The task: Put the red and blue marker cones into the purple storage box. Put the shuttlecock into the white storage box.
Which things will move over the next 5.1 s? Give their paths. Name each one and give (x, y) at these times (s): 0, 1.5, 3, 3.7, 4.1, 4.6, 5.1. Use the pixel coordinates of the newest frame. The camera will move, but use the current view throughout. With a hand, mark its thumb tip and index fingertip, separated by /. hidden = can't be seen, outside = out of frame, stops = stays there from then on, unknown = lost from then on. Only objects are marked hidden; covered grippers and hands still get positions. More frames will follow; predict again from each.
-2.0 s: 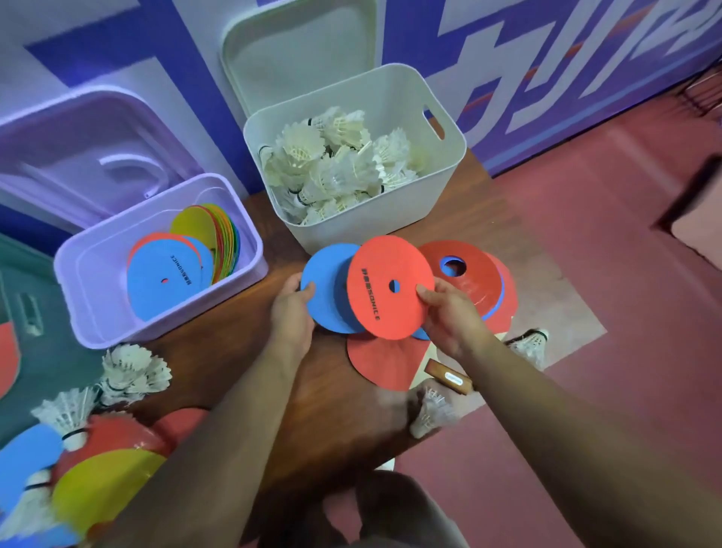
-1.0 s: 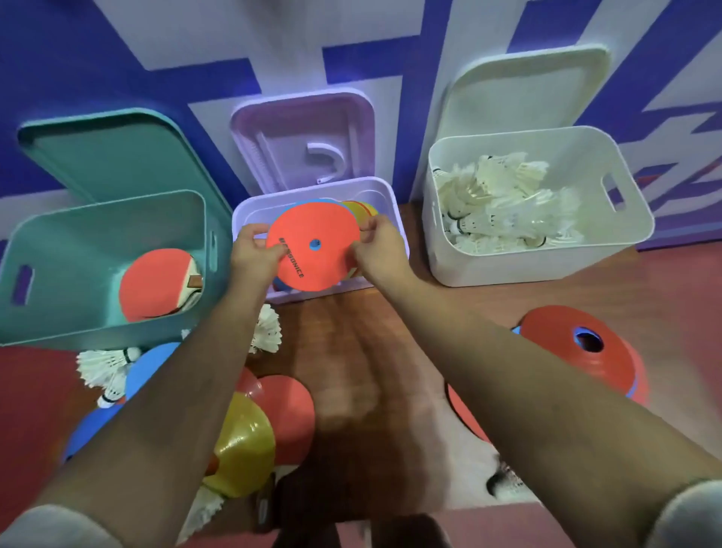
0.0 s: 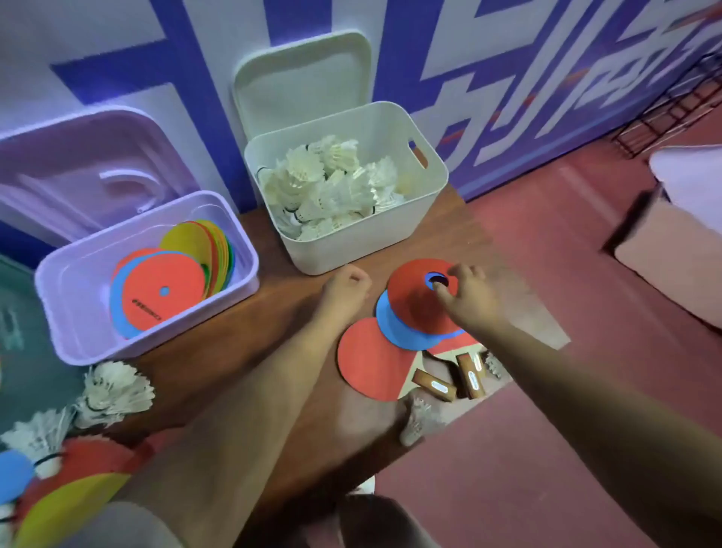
nested red and blue marker cones: (426, 294) (355, 299) (235, 317) outside (101, 263) (169, 272) (170, 271)
blue flat marker disc: (397, 325) (397, 325) (332, 286) (148, 278) (143, 316) hidden hidden
left hand: (366, 282)/(372, 285) (344, 305)/(352, 295) (186, 318)/(202, 301) outside (5, 270)/(36, 258) (125, 289)/(121, 279) (228, 329)/(226, 321)
right hand: (439, 287)/(449, 283) (377, 330)/(363, 328) (360, 266)/(376, 261) (160, 257)/(174, 250) (160, 254)/(173, 239) (203, 250)/(216, 240) (323, 292)/(329, 285)

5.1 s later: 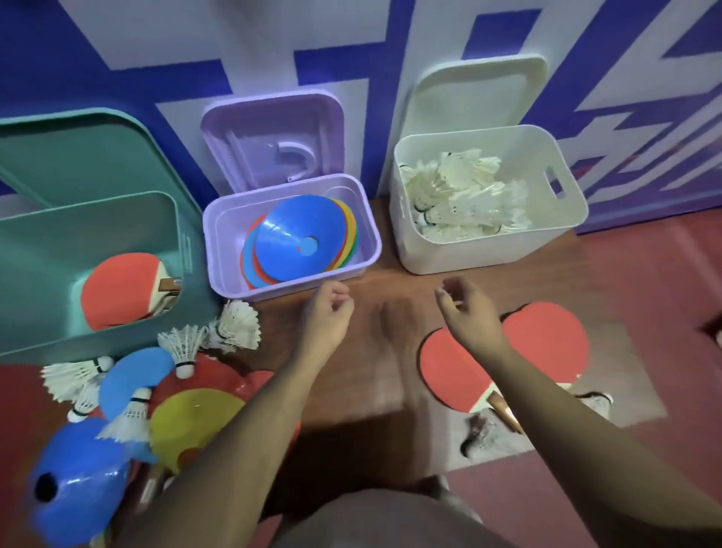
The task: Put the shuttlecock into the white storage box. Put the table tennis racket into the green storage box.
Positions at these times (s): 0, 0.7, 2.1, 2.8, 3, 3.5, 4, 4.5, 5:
white shuttlecock: (485, 435) (489, 429) (488, 323) (467, 203) (493, 183) (497, 211) stops
white shuttlecock: (596, 404) (596, 404) (524, 329) (481, 199) (504, 181) (512, 209) (512, 209) hidden hidden
red table tennis racket: (453, 371) (453, 371) (453, 371) (453, 371) (453, 371) (453, 371) (453, 371) (451, 368) (446, 358)
left hand: (349, 302)/(349, 294) (510, 451)/(485, 405) (512, 343)/(507, 295) (474, 218)/(471, 191) (498, 194)/(493, 167) (505, 186)/(521, 179) (500, 235)/(512, 225) (445, 354)/(425, 340) (426, 339)/(432, 337)
right hand: (439, 292)/(442, 288) (520, 397)/(516, 390) (537, 343)/(536, 321) (505, 202)/(514, 190) (534, 179)/(542, 164) (540, 201)/(546, 206) (577, 225)/(575, 215) (533, 384)/(537, 376) (496, 375)/(501, 374)

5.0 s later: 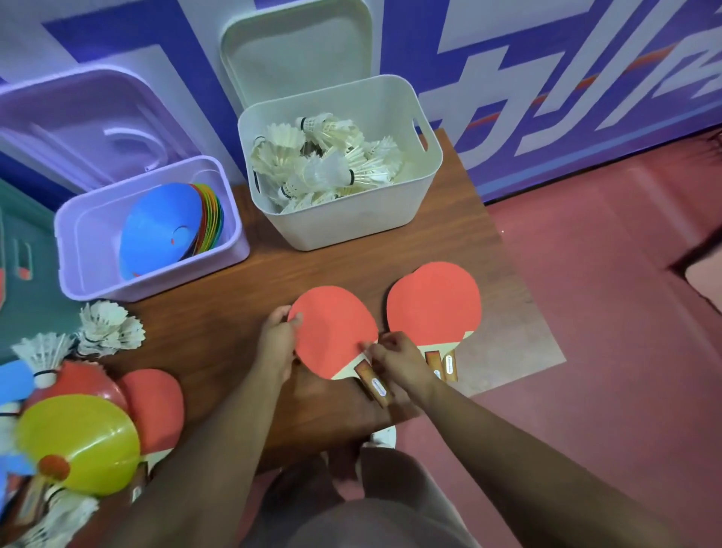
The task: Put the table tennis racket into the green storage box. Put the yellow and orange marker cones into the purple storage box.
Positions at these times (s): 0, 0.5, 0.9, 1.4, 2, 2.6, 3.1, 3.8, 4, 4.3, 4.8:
red table tennis racket: (334, 332) (434, 289) (436, 301) (412, 287) (373, 306) (127, 289) outside outside outside outside outside
red table tennis racket: (430, 307) (430, 307) (409, 335) (429, 251) (375, 288) (147, 356) outside outside outside outside outside
red table tennis racket: (467, 285) (467, 285) (479, 266) (451, 249) (379, 276) (116, 234) (3, 300) outside outside outside hidden
left hand: (301, 316)/(305, 313) (411, 301)/(398, 267) (408, 303)/(395, 299) (393, 302)/(369, 264) (354, 312)/(351, 275) (92, 302)/(74, 279) outside outside outside outside outside
right hand: (365, 344)/(377, 342) (472, 313)/(476, 307) (466, 306)/(474, 315) (435, 301)/(448, 268) (408, 321)/(407, 293) (177, 291)/(185, 244) outside (1, 297)/outside (14, 307)/(17, 280) outside (22, 404)/(62, 373)

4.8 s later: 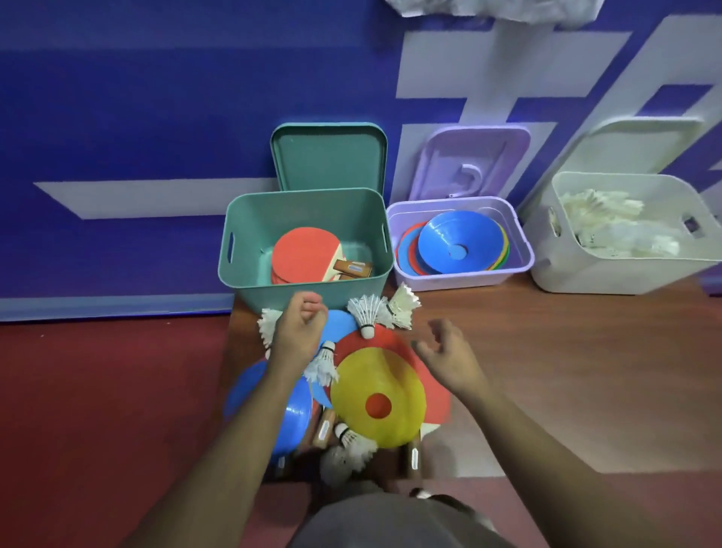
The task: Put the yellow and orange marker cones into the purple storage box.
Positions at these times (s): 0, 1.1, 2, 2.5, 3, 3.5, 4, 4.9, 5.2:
yellow marker cone: (378, 397) (391, 378) (234, 349) (177, 375) (154, 339) (200, 327) (198, 351) (382, 264) (443, 202)
nested blue and orange marker cones: (276, 407) (276, 407) (276, 407) (268, 402) (256, 378) (279, 310) (261, 337) (433, 278) (467, 245)
left hand: (322, 310)/(322, 304) (366, 395)/(351, 374) (195, 362)/(210, 348) (137, 387)/(142, 373) (95, 354)/(118, 336) (151, 318)/(176, 316) (177, 338)/(206, 330) (381, 271)/(389, 262) (430, 237)/(435, 226)
right hand: (413, 342)/(427, 328) (429, 386)/(428, 383) (302, 416)/(310, 388) (265, 436)/(257, 401) (249, 386)/(258, 358) (305, 280)/(266, 291) (265, 307)/(259, 321) (481, 288)/(484, 274) (525, 255)/(522, 237)

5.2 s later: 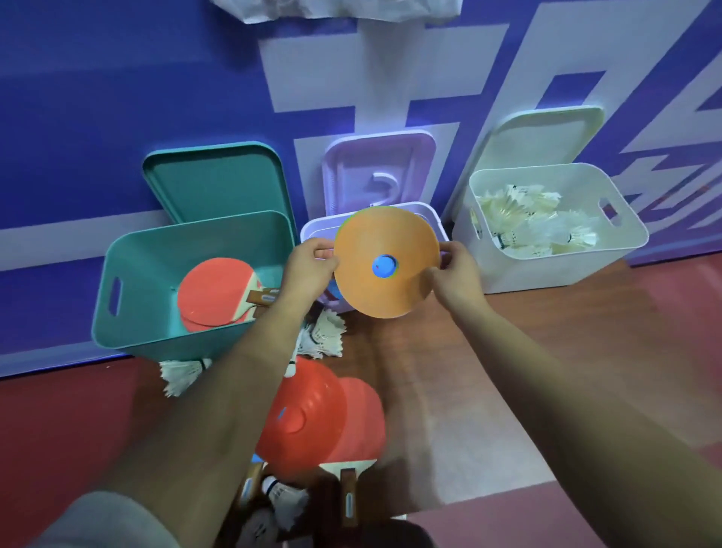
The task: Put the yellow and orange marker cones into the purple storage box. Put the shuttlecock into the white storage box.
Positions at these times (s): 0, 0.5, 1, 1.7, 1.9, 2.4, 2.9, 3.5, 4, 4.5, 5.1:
nested blue and orange marker cones: (386, 261) (373, 251) stops
white shuttlecock: (258, 529) (258, 529) (258, 529) (258, 525) (252, 525) (198, 468) (162, 454) (164, 445) (196, 421) (191, 407) (232, 397)
white shuttlecock: (287, 501) (287, 501) (287, 501) (279, 497) (279, 497) (208, 453) (169, 442) (174, 434) (203, 413) (199, 397) (241, 391)
white shuttlecock: (228, 423) (228, 423) (228, 423) (228, 423) (228, 423) (228, 423) (222, 425) (211, 389) (205, 394) (209, 384) (248, 385)
white shuttlecock: (282, 349) (282, 349) (282, 349) (282, 349) (282, 349) (282, 349) (282, 349) (282, 349) (282, 349) (276, 342) (256, 375)
left hand: (334, 263)/(338, 250) (338, 257)/(334, 248) (258, 417)/(262, 410) (256, 536)/(254, 517) (239, 512)/(244, 508) (181, 464)/(202, 449) (169, 480)/(161, 435) (173, 472)/(164, 424) (207, 444)/(199, 396) (203, 428)/(191, 382) (248, 420)/(237, 368)
right hand: (434, 273)/(430, 253) (425, 275)/(427, 260) (328, 410)/(355, 394) (280, 525)/(293, 500) (276, 525)/(290, 490) (195, 484)/(217, 434) (237, 438)/(212, 410) (205, 404)/(217, 386) (213, 391)/(216, 421) (255, 350)/(289, 333) (252, 371)/(260, 375)

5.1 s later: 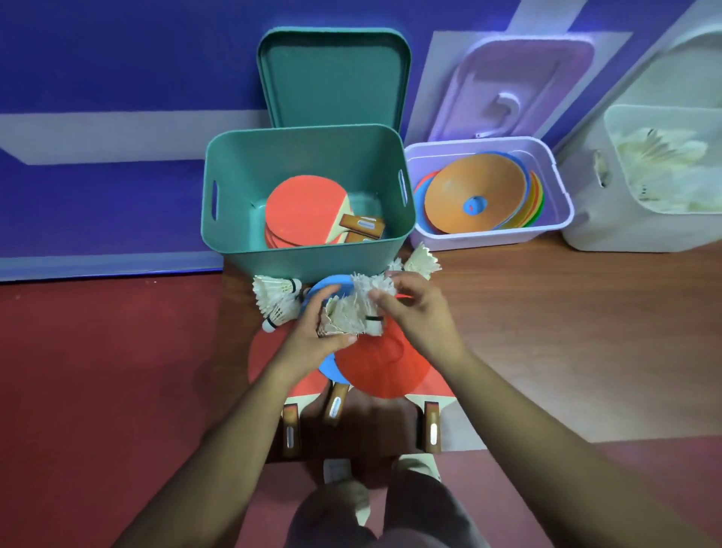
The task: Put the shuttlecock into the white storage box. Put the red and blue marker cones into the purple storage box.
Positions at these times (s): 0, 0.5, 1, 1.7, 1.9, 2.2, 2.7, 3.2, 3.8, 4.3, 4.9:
white shuttlecock: (333, 319) (364, 308) (352, 311) (437, 274) (509, 225) (673, 150) outside outside hidden hidden hidden
white shuttlecock: (344, 314) (374, 301) (363, 302) (456, 270) (530, 222) (695, 148) outside outside hidden hidden hidden
white shuttlecock: (354, 308) (385, 290) (375, 291) (477, 265) (555, 221) outside outside outside hidden hidden hidden
white shuttlecock: (373, 298) (404, 277) (390, 279) (506, 262) (589, 221) outside outside outside hidden hidden hidden
white shuttlecock: (421, 262) (421, 262) (417, 261) (528, 253) (611, 210) outside outside outside hidden hidden hidden
left hand: (355, 343)/(343, 291) (384, 331)/(370, 296) (373, 334)/(355, 300) (458, 309)/(453, 260) (541, 257)/(526, 211) (692, 181)/(695, 134) outside (706, 155)/outside (581, 193)/(586, 188) (400, 357)/(387, 344) (377, 354)/(356, 332)
right hand: (374, 293)/(380, 299) (414, 289)/(411, 270) (425, 273)/(430, 278) (554, 264)/(545, 260) (656, 212)/(650, 210) outside outside outside (706, 207)/(692, 194) (478, 336)/(480, 326) (421, 333)/(434, 327)

